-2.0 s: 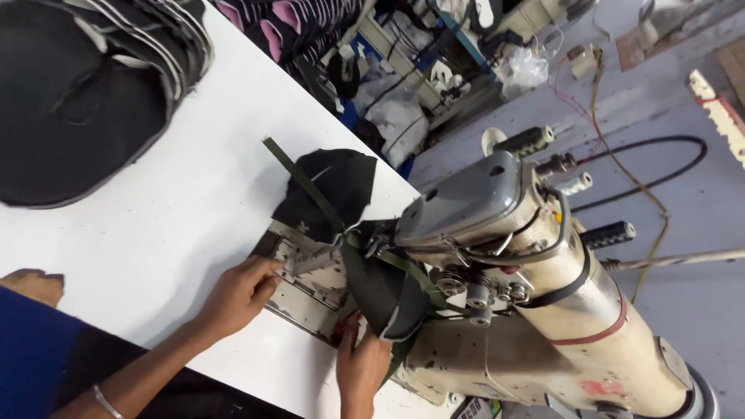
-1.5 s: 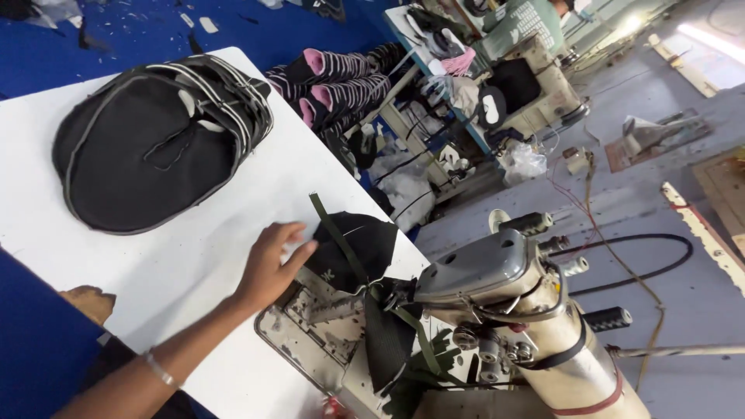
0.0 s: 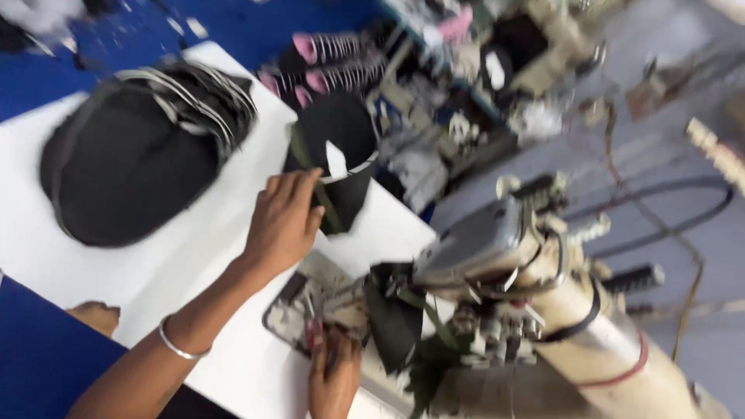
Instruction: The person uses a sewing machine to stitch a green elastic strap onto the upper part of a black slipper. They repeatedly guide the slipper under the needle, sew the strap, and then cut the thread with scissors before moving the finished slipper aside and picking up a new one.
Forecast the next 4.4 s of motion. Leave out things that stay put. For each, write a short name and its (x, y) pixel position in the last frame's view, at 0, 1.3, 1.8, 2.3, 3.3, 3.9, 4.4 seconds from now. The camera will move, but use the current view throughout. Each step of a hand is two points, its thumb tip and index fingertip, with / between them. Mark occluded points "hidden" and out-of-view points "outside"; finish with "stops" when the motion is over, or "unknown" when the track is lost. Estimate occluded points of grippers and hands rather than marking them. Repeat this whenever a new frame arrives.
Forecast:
black slipper upper: (393, 317) (385, 239) (382, 241) (383, 228) stops
black slipper upper: (130, 163) (130, 163) (130, 163) (130, 163) (152, 141) (228, 314) (244, 354)
red-handled thread snips: (312, 329) (315, 346) (315, 346) (300, 321) (402, 336) stops
left hand: (326, 216)/(320, 180) (381, 282)/(388, 257) (371, 275)/(375, 244) (267, 296)/(272, 273) (226, 202)/(212, 162) (257, 287)/(234, 259) (282, 279)/(282, 272)
right hand: (323, 338)/(332, 334) (407, 285)/(421, 271) (441, 402)/(447, 390) (319, 343)/(327, 337) (458, 324)/(465, 327) unknown

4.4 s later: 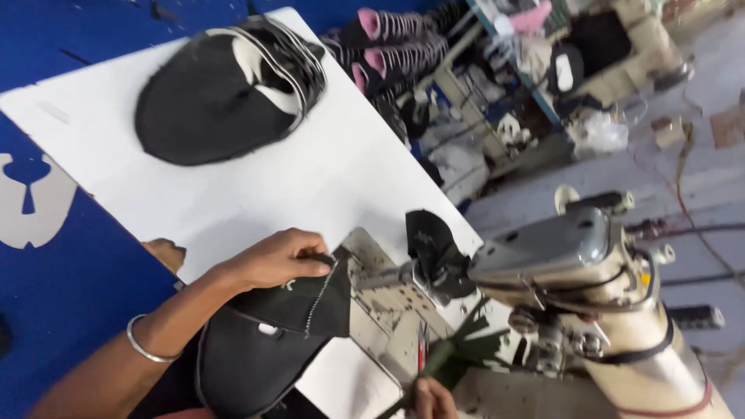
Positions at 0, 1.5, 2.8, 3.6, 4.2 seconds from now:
black slipper upper: (270, 335) (375, 355) (428, 299) (433, 302) (429, 392)
green elastic strap: (402, 403) (364, 360) (402, 304) (411, 298) (410, 352)
left hand: (324, 269)/(323, 262) (380, 337)/(384, 317) (425, 272)/(424, 263) (433, 267)/(429, 255) (383, 352)/(435, 346)
right hand: (417, 390)/(416, 386) (386, 335)/(390, 343) (428, 278)/(445, 287) (564, 394)/(600, 418) (427, 379)/(445, 329)

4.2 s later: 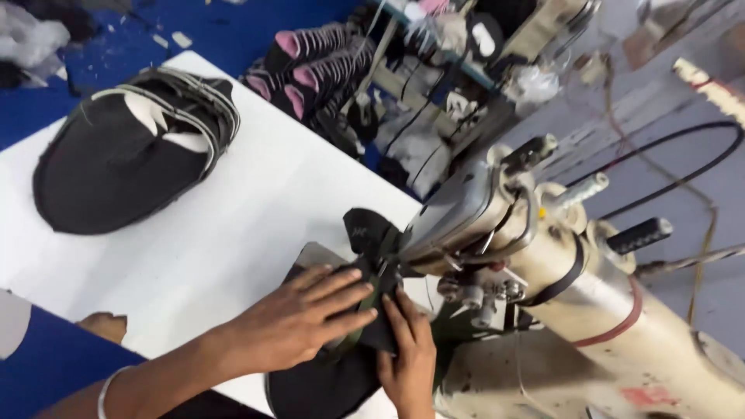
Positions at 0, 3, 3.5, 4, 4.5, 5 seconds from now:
black slipper upper: (370, 233) (346, 251) (248, 220) (242, 247) (236, 224) (223, 218)
black slipper upper: (332, 349) hidden (370, 286) (370, 259) stops
green elastic strap: (355, 326) hidden (365, 269) (356, 258) stops
left hand: (324, 332)/(369, 313) (373, 236)/(379, 199) (313, 241)/(290, 226) (303, 260)/(282, 246) (296, 245)/(272, 244) (294, 247)/(277, 241)

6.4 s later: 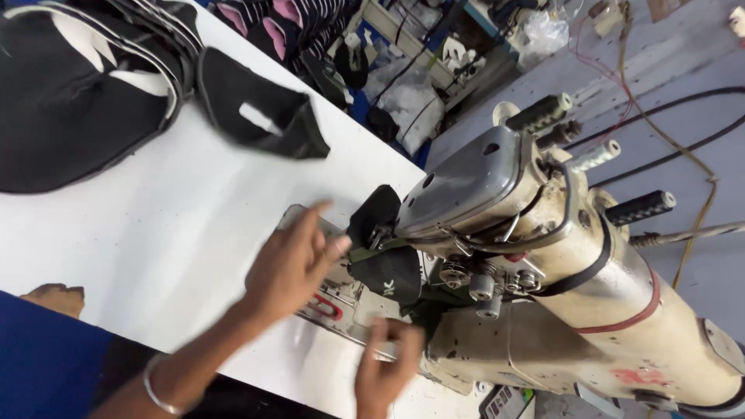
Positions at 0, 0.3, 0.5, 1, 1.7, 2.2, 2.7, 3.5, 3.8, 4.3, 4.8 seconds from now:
black slipper upper: (383, 250) (367, 238) (362, 272) (367, 269) (367, 210) (362, 204) stops
black slipper upper: (76, 102) (76, 102) (76, 102) (76, 102) (76, 102) (76, 102) (76, 102) (181, 273) (157, 300) (183, 340) (260, 375)
black slipper upper: hidden hidden hidden hidden hidden hidden hidden (152, 133) (91, 151) (108, 149) (108, 149)
green elastic strap: (370, 251) hidden hidden hidden hidden (381, 207) stops
left hand: (342, 239)/(328, 198) (346, 243)/(347, 221) (348, 238)/(355, 225) (350, 240)/(355, 228) (358, 260)/(362, 229) (359, 251)/(365, 220) (290, 242)/(295, 205) (193, 250)/(170, 241) (150, 221)/(116, 205) (191, 305)/(204, 290) (292, 329)/(311, 310)
right hand: (373, 315)/(380, 316) (403, 238)/(414, 235) (388, 249)/(408, 234) (392, 244)/(401, 239) (395, 251)/(401, 244) (503, 310)/(519, 308) unknown

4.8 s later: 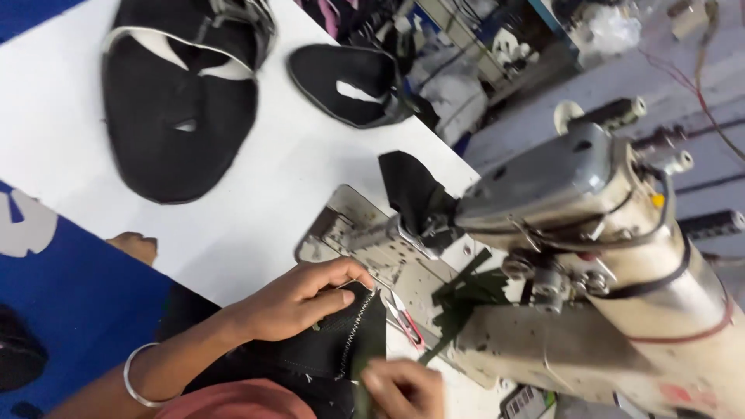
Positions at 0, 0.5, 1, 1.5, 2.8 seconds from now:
black slipper upper: (320, 343) (327, 348) (351, 344) (351, 337) (391, 272)
green elastic strap: (364, 372) (345, 345) (352, 348) (353, 335) (395, 271)
left hand: (351, 303)/(368, 287) (357, 327)/(361, 306) (367, 311)/(369, 292) (370, 303)/(372, 286) (413, 238)/(411, 231)
right hand: (378, 381)/(381, 380) (379, 322)/(387, 307) (377, 311)/(377, 320) (378, 306)/(378, 319) (422, 241)/(439, 253)

